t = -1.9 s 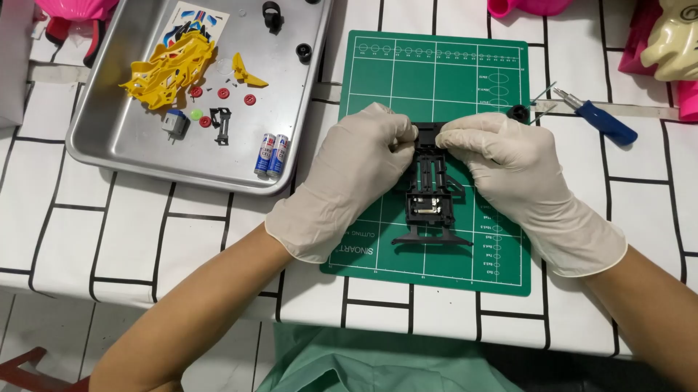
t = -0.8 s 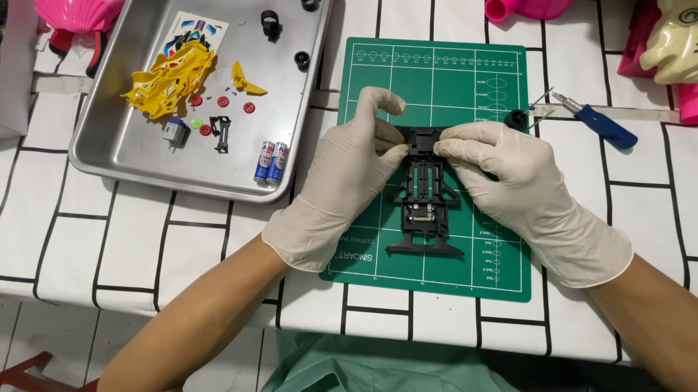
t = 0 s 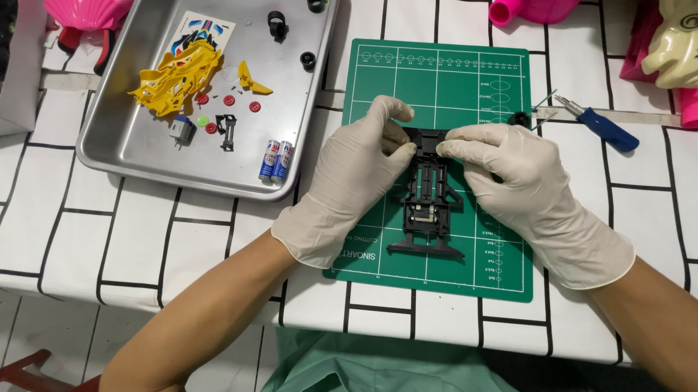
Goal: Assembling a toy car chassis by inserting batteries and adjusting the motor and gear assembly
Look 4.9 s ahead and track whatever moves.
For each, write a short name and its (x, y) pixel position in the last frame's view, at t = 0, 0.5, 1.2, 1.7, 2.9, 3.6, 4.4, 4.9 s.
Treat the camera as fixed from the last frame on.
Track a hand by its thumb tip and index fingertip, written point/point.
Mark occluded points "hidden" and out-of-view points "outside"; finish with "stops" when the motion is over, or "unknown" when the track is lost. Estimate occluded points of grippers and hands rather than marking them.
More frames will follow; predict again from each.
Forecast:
small silver and blue motor: (182, 130) (182, 130) (182, 130) (182, 130) (182, 117) (253, 122) (440, 202) (438, 202)
left hand: (411, 149)/(406, 119) (408, 149)/(407, 122) (421, 144)/(414, 144) (367, 93)/(347, 129) (175, 130)/(200, 119) (256, 130)/(275, 111) (447, 218)/(448, 189) (432, 225)/(436, 195)
right hand: (469, 149)/(441, 151) (469, 153)/(439, 152) (472, 153)/(451, 146) (483, 153)/(461, 146) (491, 153)/(462, 147) (485, 155)/(461, 148) (435, 244)/(451, 198) (442, 206)/(443, 190)

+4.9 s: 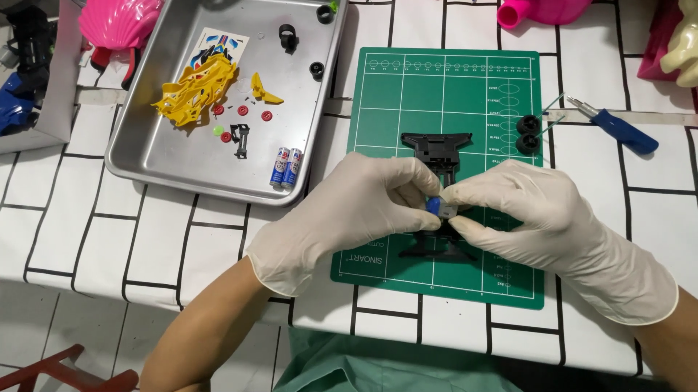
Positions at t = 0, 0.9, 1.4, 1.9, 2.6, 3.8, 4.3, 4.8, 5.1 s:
small silver and blue motor: (441, 207) (436, 218) (433, 220) (431, 219) (429, 221) (429, 225) (429, 221) stops
left hand: (435, 230)/(439, 200) (424, 230)/(431, 213) (421, 232)/(427, 214) (409, 235)/(429, 204) (432, 216)/(427, 210) (427, 209)/(414, 212) (430, 208)/(411, 202) (430, 213)/(411, 204) (428, 218)/(410, 203)
right hand: (446, 211)/(446, 195) (436, 219)/(438, 210) (435, 223)/(437, 217) (436, 214)/(441, 213) (434, 228)/(434, 210) (434, 220)/(429, 216) (444, 227)/(431, 214) (441, 220)/(439, 217) (442, 219)/(440, 214)

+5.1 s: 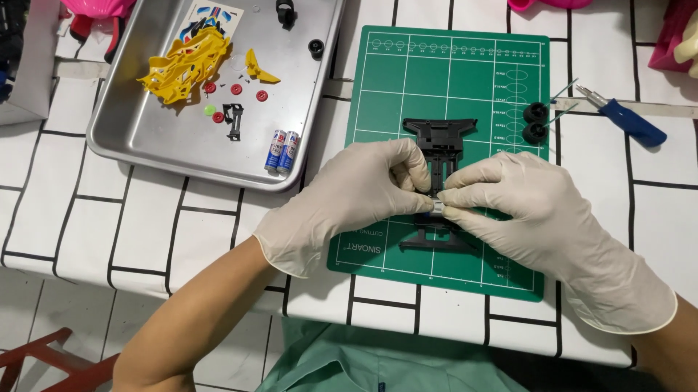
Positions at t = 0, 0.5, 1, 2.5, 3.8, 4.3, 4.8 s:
blue and white AA battery: (275, 150) (275, 150) (275, 150) (275, 150) (273, 170) (310, 139) (421, 186)
blue and white AA battery: (288, 151) (288, 151) (288, 151) (288, 151) (288, 160) (326, 136) (437, 180)
left hand: (432, 208)/(414, 191) (434, 210)/(419, 193) (427, 189)/(414, 178) (440, 223)/(437, 199) (288, 161)/(292, 149) (330, 132)/(321, 104) (443, 177)/(436, 154)
right hand: (446, 209)/(444, 204) (445, 211)/(442, 206) (477, 168)/(477, 155) (450, 221)/(439, 195) (464, 191)/(458, 166) (461, 187)/(458, 164) (444, 204)/(454, 174)

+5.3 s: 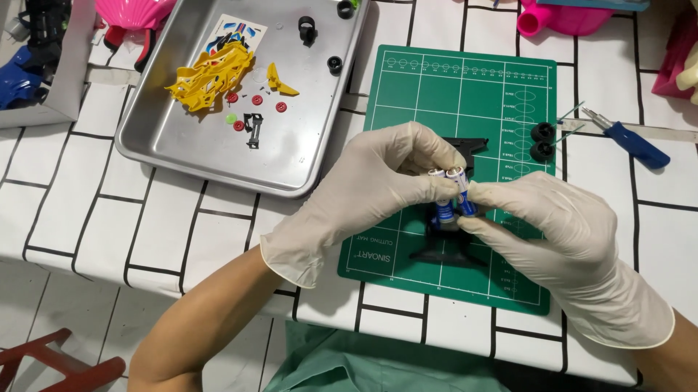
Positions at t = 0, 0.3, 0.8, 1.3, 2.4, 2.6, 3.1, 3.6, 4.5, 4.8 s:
black toy car chassis: (452, 203) (452, 203) (452, 203) (450, 200) (448, 199) (447, 199) (447, 199) (444, 196) stops
blue and white AA battery: (442, 196) (435, 175) hidden hidden hidden hidden hidden hidden hidden hidden
blue and white AA battery: (461, 192) (477, 174) (491, 185) hidden (454, 182) (454, 180) (452, 180) stops
left hand: (459, 192)/(457, 170) (446, 173)/(453, 145) (420, 146)/(442, 140) (437, 184)/(442, 124) (441, 198)/(442, 134) (441, 200)/(442, 135) (444, 211)/(442, 135) (446, 210)/(444, 142) (449, 216)/(452, 197) (449, 222)/(433, 181)
right hand: (457, 210)/(475, 184) (483, 186)/(500, 166) (502, 163)/(502, 162) (504, 205)/(475, 189) (472, 199)/(459, 195) (473, 208)/(454, 194) (466, 199)/(456, 194) stops

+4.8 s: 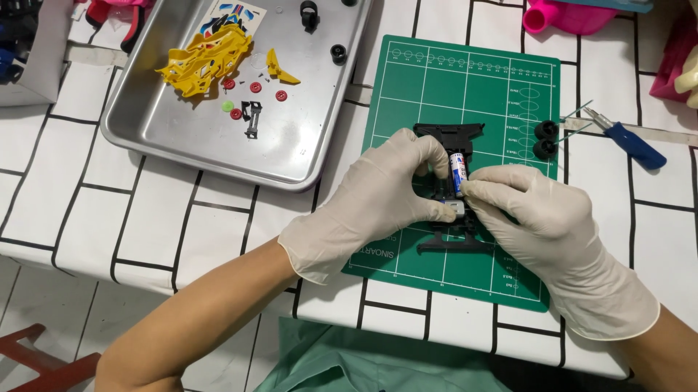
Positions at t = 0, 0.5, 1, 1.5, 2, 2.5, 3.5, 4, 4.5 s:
blue and white AA battery: hidden hidden (445, 177) (459, 176) (450, 182) (447, 179) (441, 172) stops
left hand: (456, 219)/(440, 178) (465, 207)/(452, 145) (465, 171)/(468, 124) (461, 186)/(476, 148) (443, 192)/(478, 160) (451, 187)/(460, 158) (441, 185)/(447, 136) (441, 189)/(446, 136) (442, 188)/(449, 131)
right hand: (470, 196)/(465, 187) (477, 194)/(462, 180) (461, 195)/(477, 178) (483, 177)/(486, 154) (477, 184)/(473, 160) (469, 188)/(469, 163) (443, 186)/(448, 171) (443, 190)/(442, 177) (444, 192)/(443, 176)

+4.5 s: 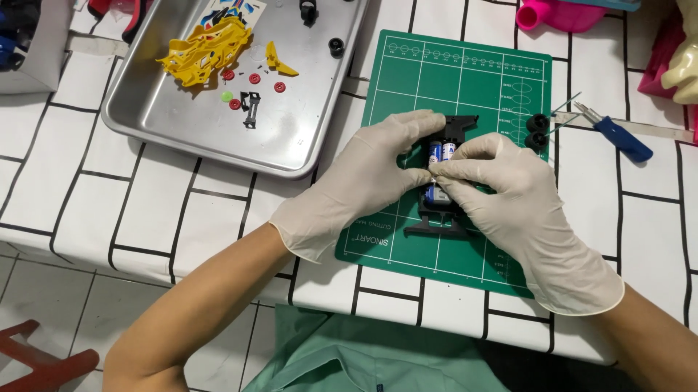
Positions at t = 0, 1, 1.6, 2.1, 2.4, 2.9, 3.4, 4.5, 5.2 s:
black toy car chassis: (441, 177) (452, 166) (455, 171) (460, 185) (459, 186) (466, 193) (462, 197) (469, 191) (463, 190)
small silver and blue motor: (437, 195) (449, 196) (448, 207) (450, 219) (450, 220) (454, 230) (453, 234) (454, 229) (449, 228)
blue and white AA battery: (434, 161) (440, 158) (446, 168) (453, 182) (453, 182) (459, 194) (457, 196) (464, 190) (457, 189)
blue and white AA battery: (448, 156) (474, 152) (477, 155) (475, 170) (472, 171) (478, 182) (472, 188) (483, 179) (477, 178)
left hand: (435, 177)/(442, 121) (458, 161)/(401, 63) (475, 186)/(470, 151) (483, 201)/(475, 182) (482, 201)/(473, 183) (489, 214)/(479, 193) (486, 214)/(466, 204) (491, 209)/(482, 201) (486, 209)/(477, 196)
right hand: (437, 180)/(435, 164) (477, 185)/(471, 164) (505, 146)/(498, 108) (489, 161)/(494, 145) (490, 160)/(494, 147) (484, 178)/(506, 143) (472, 178)/(497, 152) (482, 175)/(508, 146) (484, 177)/(499, 143)

